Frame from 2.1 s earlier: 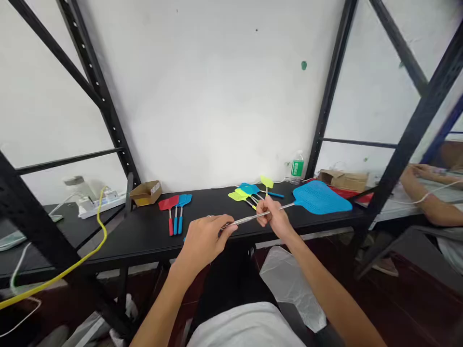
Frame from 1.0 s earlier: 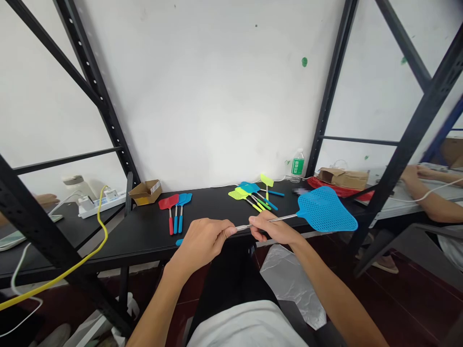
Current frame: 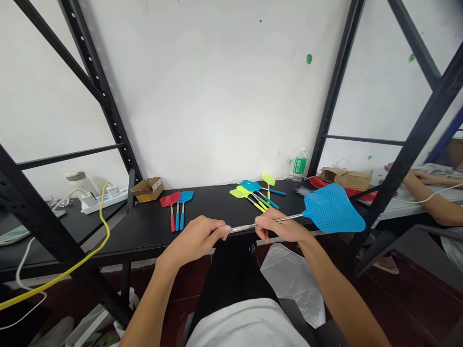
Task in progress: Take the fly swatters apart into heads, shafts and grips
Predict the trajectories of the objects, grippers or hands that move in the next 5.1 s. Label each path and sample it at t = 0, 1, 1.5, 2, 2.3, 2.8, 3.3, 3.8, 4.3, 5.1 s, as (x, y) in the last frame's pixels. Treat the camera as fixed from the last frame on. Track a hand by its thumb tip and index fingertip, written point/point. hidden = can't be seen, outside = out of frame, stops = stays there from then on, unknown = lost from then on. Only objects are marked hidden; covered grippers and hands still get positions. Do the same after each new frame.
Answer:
blue telescopic fly swatter: (272, 221) (272, 222) (277, 224) (281, 217) (280, 217) (274, 219) (279, 226) (282, 225) (282, 221) (264, 198)
left hand: (230, 226)/(221, 245) (245, 231)/(240, 237) (246, 234)/(242, 242) (231, 230)/(225, 241) (231, 230)/(225, 236) (233, 231)/(231, 233) (247, 238)/(239, 246) (249, 240)/(243, 248) (243, 235)/(242, 240) (200, 218)/(197, 220)
right hand: (254, 220)/(263, 244) (244, 222)/(250, 242) (250, 225)/(257, 245) (278, 210)/(283, 230) (275, 214)/(276, 229) (262, 217)/(262, 234) (245, 231)/(252, 248) (246, 233)/(254, 251) (250, 225)/(255, 240) (313, 172)/(310, 183)

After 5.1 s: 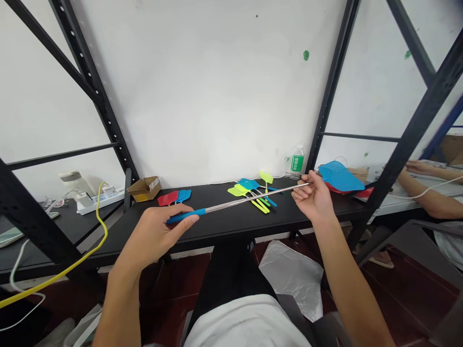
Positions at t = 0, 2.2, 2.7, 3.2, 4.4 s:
blue telescopic fly swatter: (260, 196) (239, 216) (235, 216) (242, 217) (253, 204)
left hand: (196, 217)/(193, 219) (151, 213)/(149, 217) (152, 220)/(147, 224) (196, 218)/(191, 224) (215, 217)/(214, 228)
right hand: (309, 169)/(306, 180) (334, 192)/(324, 188) (331, 190)/(323, 187) (293, 196)/(283, 191) (291, 176)/(284, 174)

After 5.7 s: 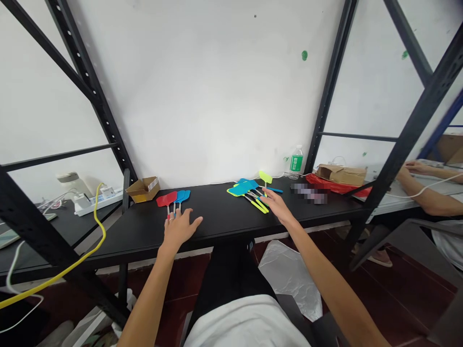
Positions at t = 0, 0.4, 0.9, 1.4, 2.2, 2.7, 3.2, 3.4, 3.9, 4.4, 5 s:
blue telescopic fly swatter: (180, 205) (180, 207) (193, 208) (193, 205) (195, 201) (232, 195) (247, 202) (246, 203) (246, 212) (246, 219) (248, 222)
blue telescopic fly swatter: (174, 207) (176, 208) (191, 209) (191, 206) (195, 206) stops
left hand: (200, 217)/(191, 211) (196, 221)/(187, 217) (205, 226)/(206, 219) (186, 223)/(189, 221) (187, 209)/(189, 206) (214, 209)/(220, 207) (225, 220)/(229, 212) (225, 222)/(228, 211) (236, 228)/(234, 225) (243, 229)/(233, 246) (239, 221)/(233, 245)
right hand: (260, 197)/(261, 188) (258, 199)/(257, 192) (258, 198)/(256, 192) (262, 196)/(260, 190) (267, 194)/(268, 195) (256, 196)/(252, 196) (260, 191)/(249, 197) (257, 192)/(249, 200) (248, 201)/(256, 215) (250, 202)/(259, 216) (258, 201)/(267, 221)

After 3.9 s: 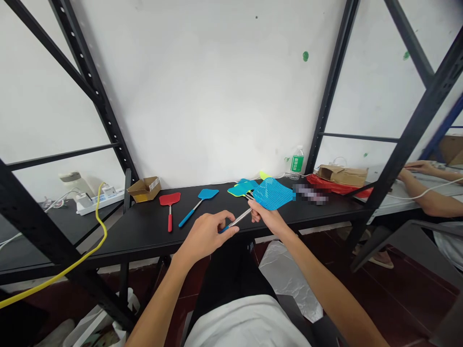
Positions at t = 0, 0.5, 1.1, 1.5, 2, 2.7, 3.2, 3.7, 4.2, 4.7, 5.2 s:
blue telescopic fly swatter: (248, 211) (249, 218) (250, 221) (253, 210) (247, 220) (218, 208) (218, 213) stops
left hand: (237, 228)/(235, 225) (244, 228)/(234, 246) (240, 220)/(234, 245) (243, 219)/(252, 225) (248, 222)/(250, 234) (207, 203)/(215, 226) (210, 206)/(215, 230) (212, 208)/(217, 233) (219, 210)/(222, 233) stops
right hand: (249, 201)/(257, 215) (251, 202)/(260, 216) (259, 201)/(268, 221) (262, 195)/(268, 216) (257, 204)/(261, 230) (280, 192)/(275, 176) (274, 199)/(266, 197) (276, 201)/(276, 208) (276, 193)/(272, 201) (274, 207)/(266, 192) (273, 206)/(266, 193)

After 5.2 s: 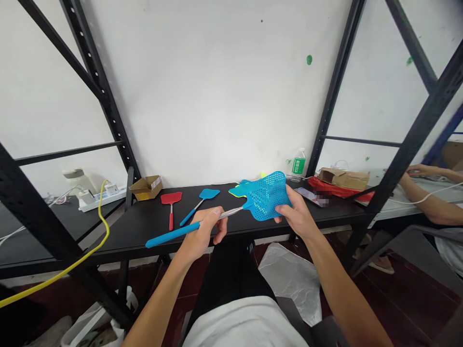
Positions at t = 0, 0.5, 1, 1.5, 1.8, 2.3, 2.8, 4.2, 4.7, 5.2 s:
blue telescopic fly swatter: (224, 215) (223, 215) (224, 215) (224, 215) (224, 215) (217, 211) (242, 223) (251, 224) (246, 235) (244, 234)
left hand: (222, 208)/(223, 231) (222, 208)/(223, 231) (222, 208)/(224, 231) (222, 209)/(224, 231) (223, 208)/(224, 231) (215, 206)/(219, 226) (245, 225)/(246, 232) (244, 215)/(235, 246) (248, 238)/(242, 246) (239, 239)/(235, 248)
right hand: (275, 207)/(269, 194) (274, 205)/(268, 195) (275, 207)/(269, 194) (275, 205)/(269, 193) (275, 206)/(269, 195) (272, 199)/(268, 196) (254, 215)/(247, 226) (257, 208)/(270, 238) (256, 204)/(272, 231) (256, 203)/(275, 229)

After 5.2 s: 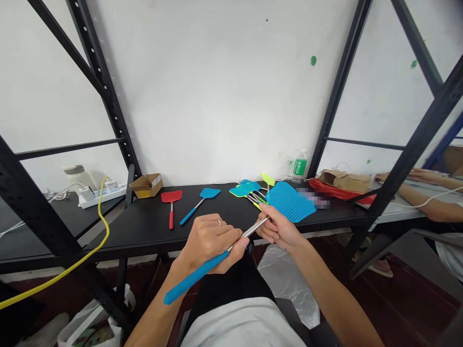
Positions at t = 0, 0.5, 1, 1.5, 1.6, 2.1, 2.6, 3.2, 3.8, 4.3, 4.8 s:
blue telescopic fly swatter: (246, 234) (244, 232) (233, 223) (222, 212) (220, 209) (220, 203) (218, 203) (203, 204) (208, 198) (227, 199) (232, 197)
left hand: (241, 239)/(237, 248) (236, 236)/(233, 246) (216, 225)/(209, 245) (190, 212)/(182, 237) (186, 209)/(178, 233) (175, 202)/(173, 221) (166, 201)/(159, 223) (128, 204)/(120, 226) (128, 194)/(132, 211) (130, 199)/(125, 198) (147, 207)/(140, 196)
right hand: (259, 203)/(277, 229) (264, 199)/(281, 223) (276, 190)/(291, 212) (283, 185)/(296, 206) (283, 185)/(296, 205) (282, 184)/(293, 203) (285, 183)/(298, 203) (303, 184)/(318, 200) (312, 182)/(325, 199) (324, 179)/(327, 194) (314, 178)/(313, 187)

